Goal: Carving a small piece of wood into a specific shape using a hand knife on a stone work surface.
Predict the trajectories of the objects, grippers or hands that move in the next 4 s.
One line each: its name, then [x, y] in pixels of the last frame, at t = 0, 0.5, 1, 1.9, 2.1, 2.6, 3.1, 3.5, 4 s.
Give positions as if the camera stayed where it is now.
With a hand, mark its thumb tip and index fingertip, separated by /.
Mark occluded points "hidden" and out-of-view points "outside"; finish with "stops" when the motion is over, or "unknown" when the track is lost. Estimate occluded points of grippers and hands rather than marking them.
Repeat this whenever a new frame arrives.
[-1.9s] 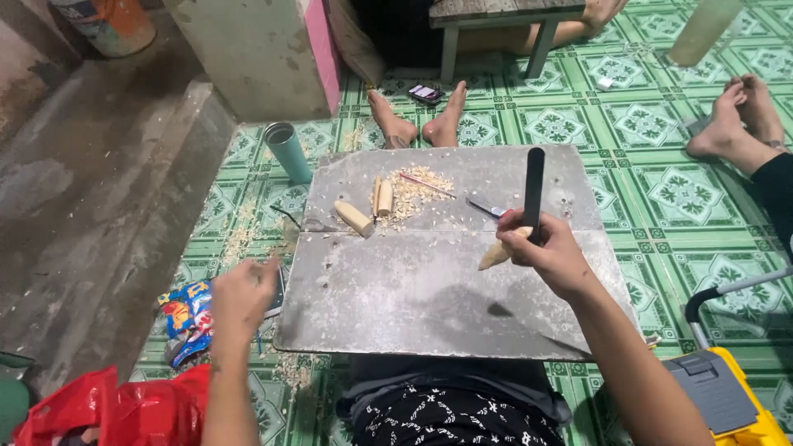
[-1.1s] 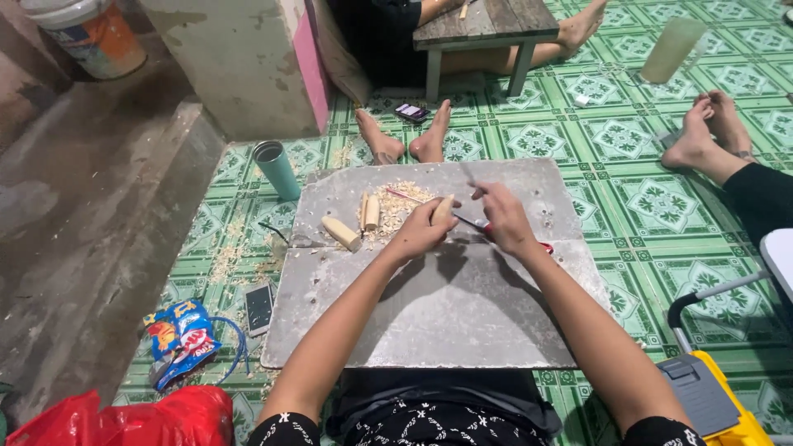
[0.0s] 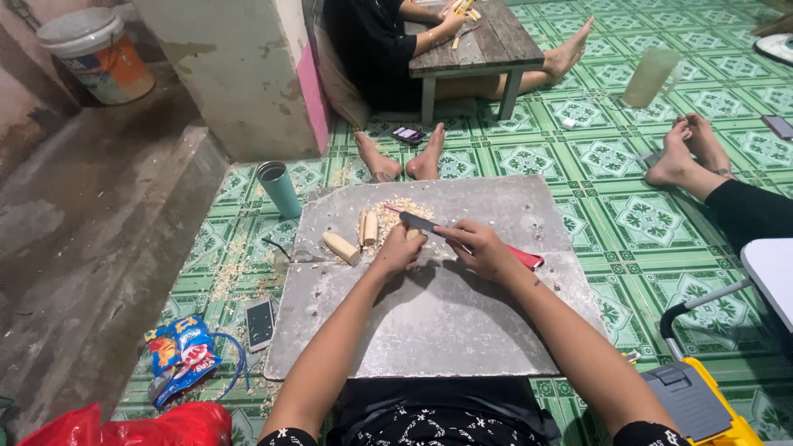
flat black file: [434, 228] [434, 225] [431, 222] [431, 221] [432, 220] [440, 211] [425, 225] stops
left hand: [425, 239]/[425, 236] [425, 239]/[424, 240] [421, 237]/[420, 237] [420, 236]/[421, 224] [424, 240]/[424, 229] [422, 235]/[428, 223] [413, 226]/[412, 223] [419, 236]/[420, 234] [422, 235]/[419, 231]
right hand: [447, 241]/[433, 229] [448, 240]/[434, 226] [446, 243]/[430, 224] [451, 242]/[431, 222] [448, 240]/[430, 221] [454, 234]/[441, 214] [447, 248]/[427, 229] stops

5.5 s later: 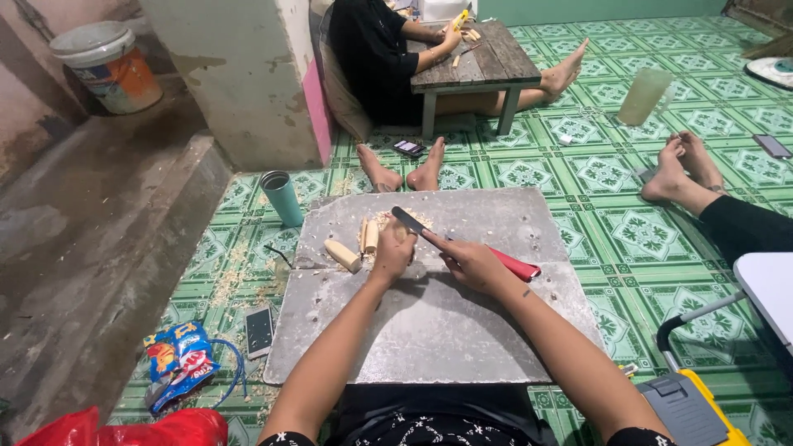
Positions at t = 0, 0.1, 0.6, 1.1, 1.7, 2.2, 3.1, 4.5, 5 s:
flat black file: [424, 230] [425, 228] [447, 214] [440, 216] [423, 224] [424, 225] [423, 225] [425, 219] [448, 216]
small tapered wood piece: [400, 232] [415, 240] [418, 237] [417, 236] [419, 241] [411, 233] [414, 234] stops
left hand: [413, 238]/[413, 227] [430, 253]/[429, 248] [432, 237]/[432, 242] [415, 225]/[426, 234] [420, 231]/[422, 215] [413, 219]/[410, 204] [416, 224]/[415, 207] [429, 233]/[421, 217] [419, 226]/[420, 215]
right hand: [445, 259]/[425, 233] [445, 256]/[427, 231] [459, 240]/[445, 210] [458, 241]/[446, 218] [446, 249]/[427, 229] [446, 252]/[427, 230] [446, 255]/[428, 232] [452, 249]/[436, 221] [458, 236]/[447, 213]

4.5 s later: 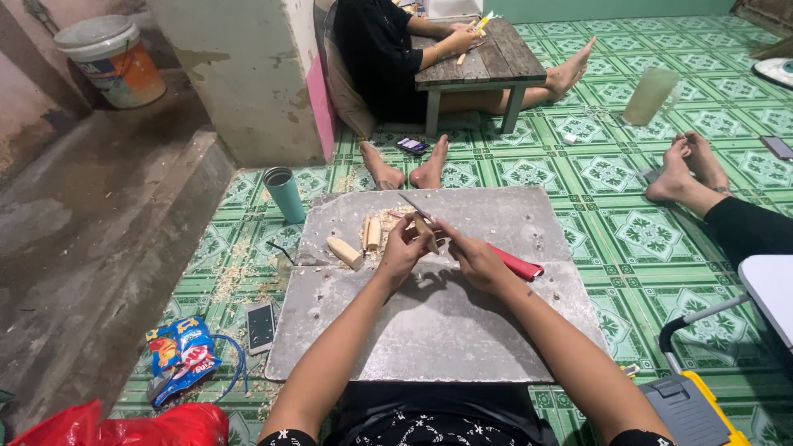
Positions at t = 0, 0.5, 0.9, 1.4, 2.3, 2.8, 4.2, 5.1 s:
flat black file: [429, 217] [452, 214] [456, 202] [442, 215] [430, 224] [429, 222] stops
small tapered wood piece: [425, 233] [421, 232] [415, 224] [418, 226] [404, 225] [404, 225] [394, 219] [392, 215]
left hand: [432, 231]/[425, 215] [422, 224]/[423, 213] [413, 220]/[411, 210] [426, 227]/[416, 217] [423, 224]/[409, 216] [426, 224]/[412, 212] [416, 219]/[401, 208] [412, 216]/[399, 204]
right hand: [456, 248]/[439, 219] [462, 234]/[451, 211] [472, 223]/[463, 208] [458, 233]/[450, 217] [449, 245]/[436, 227] [448, 248]/[434, 225] [443, 253]/[430, 225] [442, 251]/[431, 223]

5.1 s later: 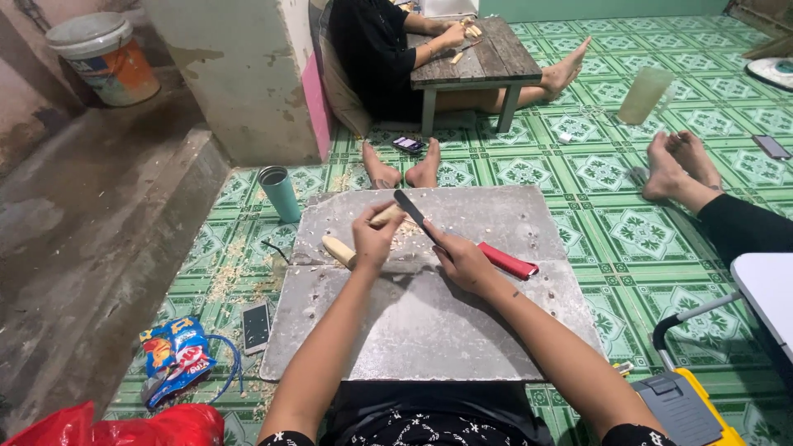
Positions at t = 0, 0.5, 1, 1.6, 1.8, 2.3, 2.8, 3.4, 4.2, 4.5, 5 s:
flat black file: [419, 217] [420, 215] [445, 194] [436, 204] [434, 206] [425, 210] [422, 222] stops
small tapered wood piece: [387, 214] [393, 219] [403, 221] [412, 226] [414, 231] [412, 231] [402, 231] [405, 231] [414, 238] stops
left hand: [406, 215]/[393, 203] [412, 218]/[400, 207] [419, 223]/[409, 212] [421, 227]/[413, 215] [421, 226]/[416, 205] [418, 226]/[416, 207] [415, 226]/[412, 214] [418, 232]/[415, 220] [427, 240]/[425, 235] [425, 236]/[421, 233] [428, 240]/[430, 230]
right hand: [436, 250]/[425, 222] [438, 248]/[427, 220] [458, 230]/[453, 201] [450, 235]/[443, 208] [447, 236]/[440, 208] [442, 239]/[432, 214] [443, 247]/[430, 225] stops

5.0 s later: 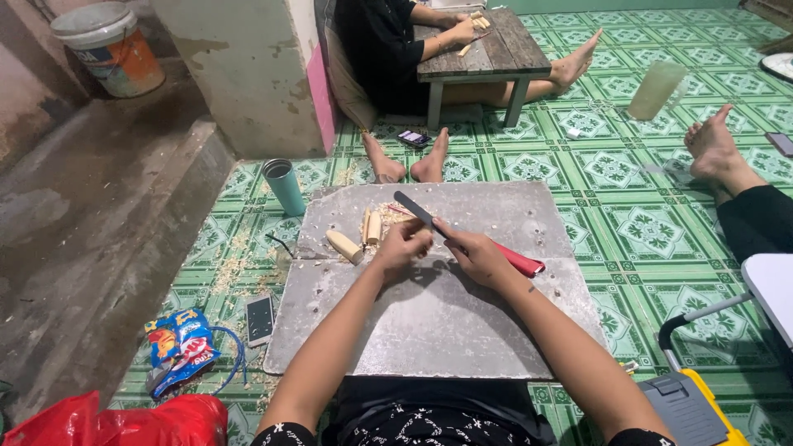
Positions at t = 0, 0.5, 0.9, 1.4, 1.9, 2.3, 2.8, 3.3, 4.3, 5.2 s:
flat black file: [425, 216] [442, 208] [434, 217] [433, 223] stops
small tapered wood piece: [420, 233] [421, 231] [425, 232] [426, 228] [431, 231] [433, 231] [434, 228] [435, 230] [437, 230] [426, 226]
right hand: [444, 244]/[430, 220] [462, 232]/[447, 208] [456, 231]/[444, 219] [453, 235]/[443, 227] stops

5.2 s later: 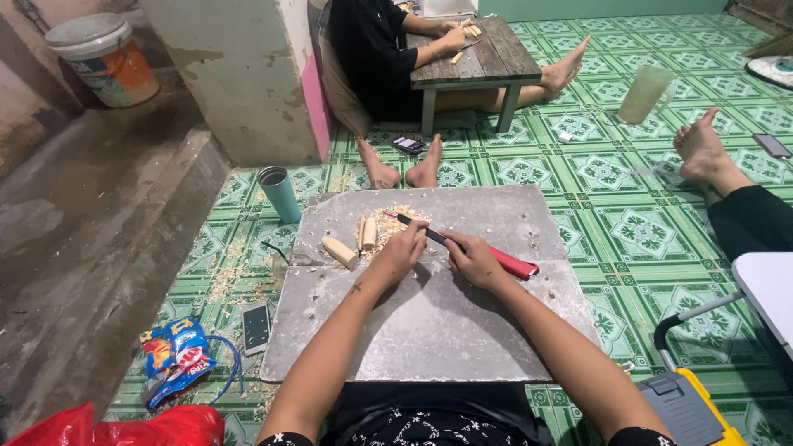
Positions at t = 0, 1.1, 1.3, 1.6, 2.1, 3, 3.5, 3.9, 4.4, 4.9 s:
flat black file: [430, 232] [431, 225] [435, 220] [430, 215] [421, 219] [416, 217] stops
small tapered wood piece: [420, 232] [418, 230] [414, 229] [414, 227] [407, 234] [397, 227] [411, 239] [418, 247] [401, 231] [396, 227]
left hand: [423, 240]/[429, 228] [423, 237]/[428, 223] [419, 230]/[423, 218] [417, 227]/[424, 215] [410, 222]/[416, 218] [397, 213]/[404, 211] [417, 227]/[421, 228] [425, 233]/[428, 235] [401, 217]/[405, 217] [397, 214]/[403, 211]
right hand: [447, 241]/[433, 233] [451, 237]/[442, 228] [454, 234]/[444, 222] [452, 234]/[440, 219] [445, 243]/[431, 223] [438, 249]/[424, 225] stops

